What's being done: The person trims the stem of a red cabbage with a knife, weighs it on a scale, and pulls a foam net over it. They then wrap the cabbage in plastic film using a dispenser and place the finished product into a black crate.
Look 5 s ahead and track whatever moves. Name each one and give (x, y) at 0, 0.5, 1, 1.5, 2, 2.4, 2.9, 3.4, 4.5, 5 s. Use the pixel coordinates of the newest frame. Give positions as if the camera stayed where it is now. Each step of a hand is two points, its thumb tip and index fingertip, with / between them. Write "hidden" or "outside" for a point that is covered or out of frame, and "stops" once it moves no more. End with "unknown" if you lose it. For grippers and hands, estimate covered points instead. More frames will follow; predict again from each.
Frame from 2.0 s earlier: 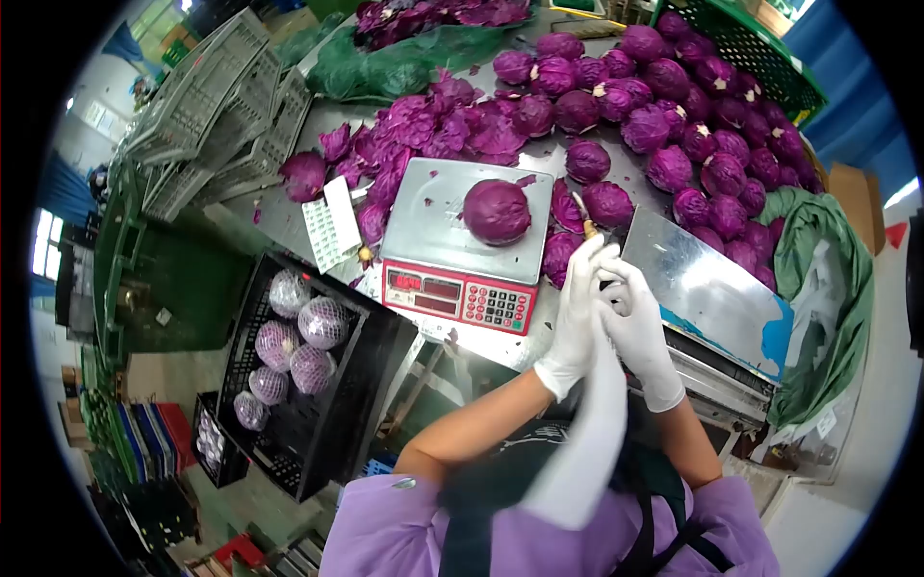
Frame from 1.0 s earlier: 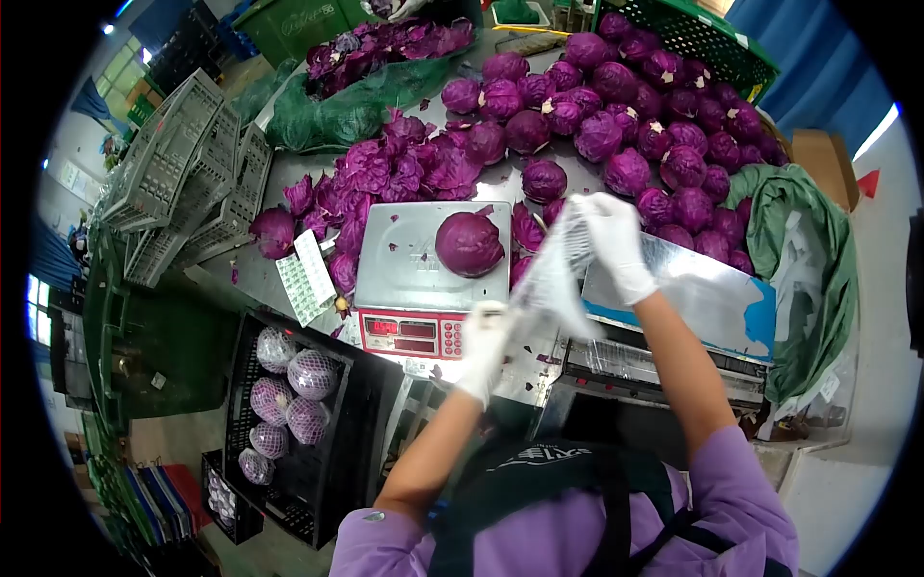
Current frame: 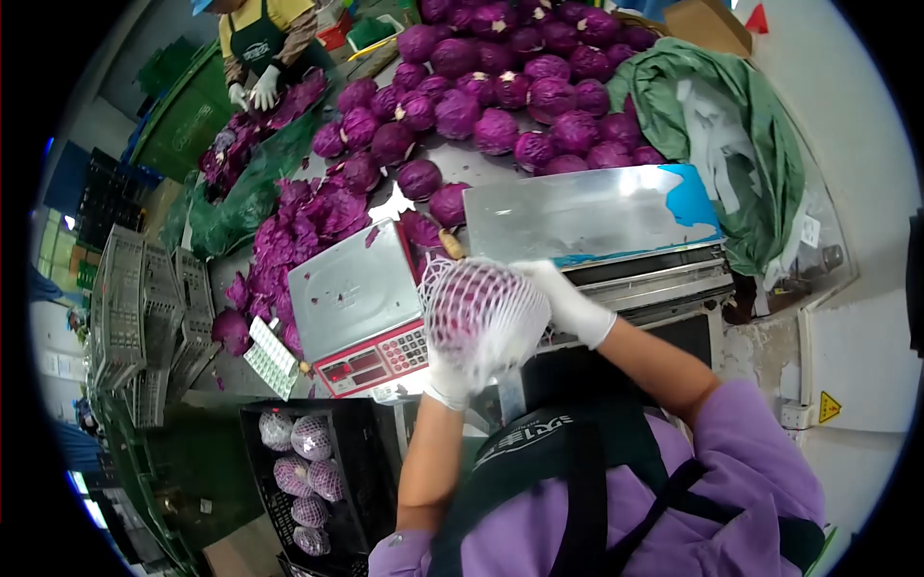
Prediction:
red cabbage: (474, 310) (631, 222) (622, 222) (622, 222) (625, 218) (637, 334) (623, 363) (599, 375) (523, 497) (549, 483)
white foam net: (484, 317) (619, 223) (618, 224) (618, 224) (627, 218) (639, 335) (622, 365) (598, 376) (520, 499) (548, 485)
clear plastic film sheet: hidden hidden (636, 283) (653, 284) (641, 228) (666, 308) (644, 353) (601, 379) (534, 487) (548, 481)
left hand: (486, 317)/(490, 291) (603, 209)/(590, 202) (509, 298)/(528, 270) (534, 306)/(535, 296) (613, 237)/(591, 175) (625, 313)/(611, 314) (549, 409)/(558, 399) (475, 401)/(487, 401) (549, 441)/(566, 432) (525, 380)/(544, 375)
right hand: (509, 260)/(500, 263) (650, 196)/(636, 194) (713, 258)/(708, 227) (718, 267)/(708, 265) (662, 250)/(652, 179) (675, 318)/(648, 332) (680, 382)/(675, 377) (668, 316)/(661, 322) (551, 447)/(557, 424) (494, 483)/(467, 466)

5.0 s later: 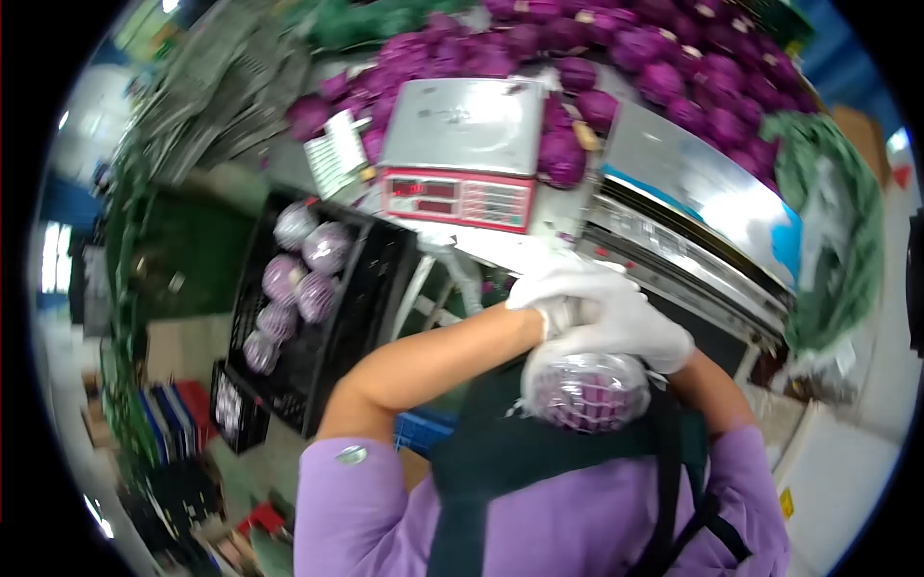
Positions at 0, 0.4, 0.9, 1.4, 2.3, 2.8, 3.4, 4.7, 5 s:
red cabbage: (585, 389) (509, 298) (295, 342) (300, 332) stops
white foam net: (585, 391) (509, 299) (295, 342) (300, 332) stops
clear plastic film sheet: (585, 387) (510, 297) (294, 342) (300, 332) stops
red cabbage: (521, 39) (521, 39) (521, 39) (521, 39) (570, 31) (585, 49) (555, 90) (491, 98) (491, 98)
white foam net: hidden hidden hidden hidden hidden hidden hidden (722, 304) (658, 282)
left hand: (609, 278)/(621, 288) (445, 283)/(495, 273) (291, 331)/(280, 350) (298, 215)/(273, 229) (587, 43)/(567, 9) (585, 37)/(625, 45) (560, 73)/(554, 69) (663, 169)/(665, 160) (586, 163)/(616, 153)
right hand: (556, 348)/(538, 314) (578, 230)/(530, 234) (549, 241)/(525, 249) (593, 246)/(578, 244) (795, 284)/(785, 281) (788, 258)/(777, 254) (804, 262)/(799, 258) (665, 190)/(663, 179) (652, 154)/(641, 164)

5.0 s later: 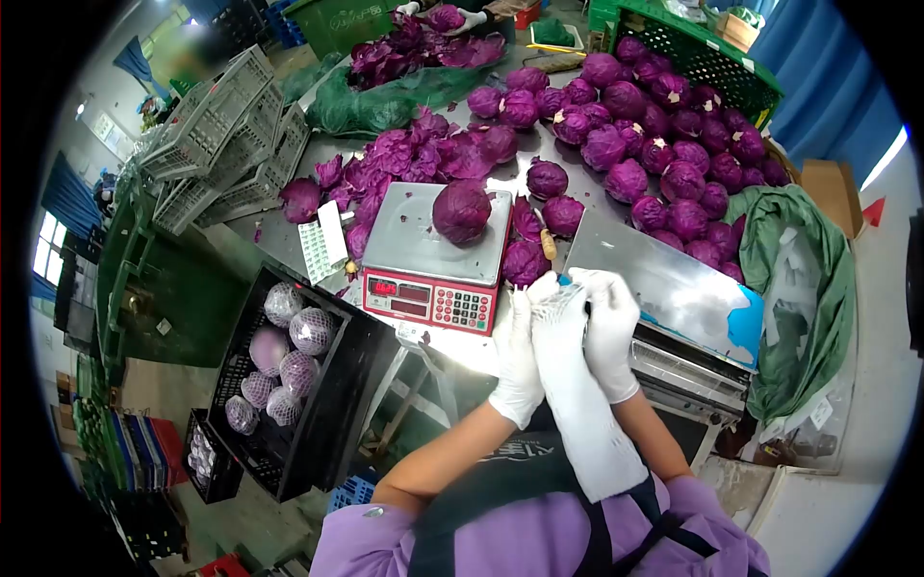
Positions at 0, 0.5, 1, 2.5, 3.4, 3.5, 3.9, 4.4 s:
red cabbage: (462, 212) (462, 212) (450, 203) (732, 310) (732, 310) (732, 310) (690, 305) (613, 419)
white foam net: (580, 397) (535, 273) (460, 216) (729, 309) (729, 309) (729, 309) (690, 306) (611, 419)
clear plastic film sheet: hidden hidden hidden (681, 341) (750, 355) (742, 307) (692, 316) (634, 405)
left hand: (527, 294)/(558, 280) (493, 293)/(501, 291) (425, 205)/(446, 200) (635, 308)/(639, 287) (668, 279)/(664, 273) (684, 218)/(683, 213) (687, 314)/(684, 267) (607, 380)/(609, 408)
right hand: (592, 278)/(582, 286) (558, 221)/(553, 231) (476, 191)/(463, 194) (729, 337)/(739, 309) (822, 381)/(813, 371) (810, 329)/(807, 316) (707, 332)/(715, 295) (672, 425)/(638, 435)

